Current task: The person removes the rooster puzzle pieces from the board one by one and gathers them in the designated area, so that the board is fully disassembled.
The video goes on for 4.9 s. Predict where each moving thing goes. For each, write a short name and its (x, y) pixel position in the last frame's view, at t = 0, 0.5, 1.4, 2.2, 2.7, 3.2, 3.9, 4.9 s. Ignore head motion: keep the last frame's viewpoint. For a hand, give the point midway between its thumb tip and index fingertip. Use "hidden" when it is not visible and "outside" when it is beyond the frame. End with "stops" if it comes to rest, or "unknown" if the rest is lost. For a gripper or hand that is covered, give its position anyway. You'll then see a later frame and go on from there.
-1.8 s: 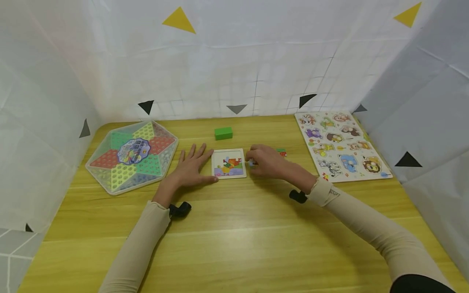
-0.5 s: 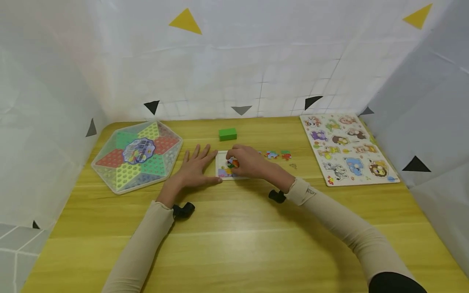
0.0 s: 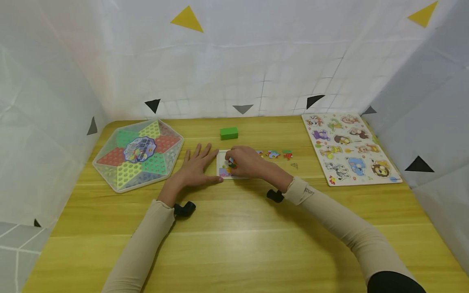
green and blue multicolored jigsaw piece: (232, 163) (231, 162) (232, 162) (232, 162) (232, 164) (234, 162) (252, 161) (274, 161)
right hand: (233, 166) (233, 166) (234, 164) (234, 167) (235, 170) (235, 166) (254, 164) (277, 165)

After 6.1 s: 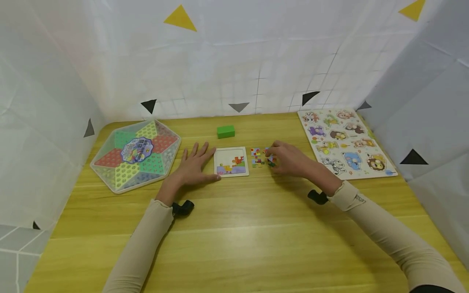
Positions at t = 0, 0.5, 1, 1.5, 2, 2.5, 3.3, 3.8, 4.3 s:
red and orange jigsaw piece: (237, 161) (237, 161) (237, 161) (237, 161) (236, 160) (237, 161) (238, 160) (236, 159) (244, 152)
right hand: (274, 164) (263, 161) (252, 160) (241, 162) (239, 164) (240, 164) (241, 163) (239, 162) (247, 157)

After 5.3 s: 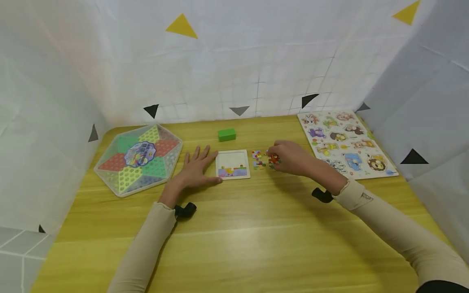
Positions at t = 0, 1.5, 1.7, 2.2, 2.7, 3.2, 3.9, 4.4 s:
red and orange jigsaw piece: (275, 159) (286, 161) (285, 162) hidden hidden hidden (287, 163) (287, 163)
right hand: (275, 163) (289, 166) (288, 166) (276, 164) (256, 162) (242, 164) (229, 168) (225, 172)

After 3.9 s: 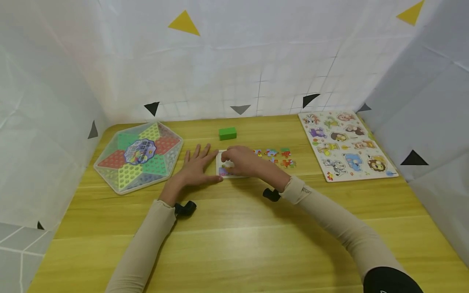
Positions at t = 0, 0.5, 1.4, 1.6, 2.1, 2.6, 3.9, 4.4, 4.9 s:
purple corner jigsaw piece: (223, 172) (221, 171) (222, 170) (222, 171) (223, 171) (224, 168) (257, 166) (267, 168) (266, 172)
right hand: (229, 167) (225, 171) (223, 173) (223, 172) (224, 173) (225, 173) (260, 169) (270, 170) (269, 174)

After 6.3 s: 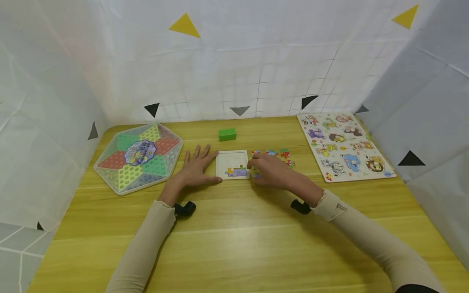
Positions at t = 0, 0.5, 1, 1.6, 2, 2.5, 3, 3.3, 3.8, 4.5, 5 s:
yellow and purple edge jigsaw piece: (231, 172) (231, 172) (230, 172) (230, 172) (230, 171) (230, 171) (235, 168) (240, 167) (254, 170) (268, 172) (275, 176)
right hand: (256, 174) (243, 173) (235, 173) (234, 175) (234, 175) (235, 175) (238, 172) (244, 171) (258, 173) (270, 176) (275, 179)

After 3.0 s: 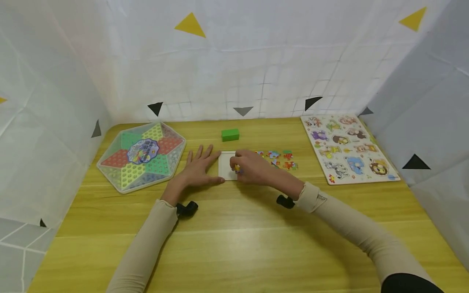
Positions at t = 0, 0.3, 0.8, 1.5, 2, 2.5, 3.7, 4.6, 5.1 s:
yellow and purple edge jigsaw piece: (237, 168) (243, 168) (257, 171) (271, 173) (278, 177) (279, 178) hidden hidden hidden
right hand: (241, 173) (247, 172) (261, 174) (273, 177) (278, 180) (280, 182) (259, 175) (248, 176) (246, 175)

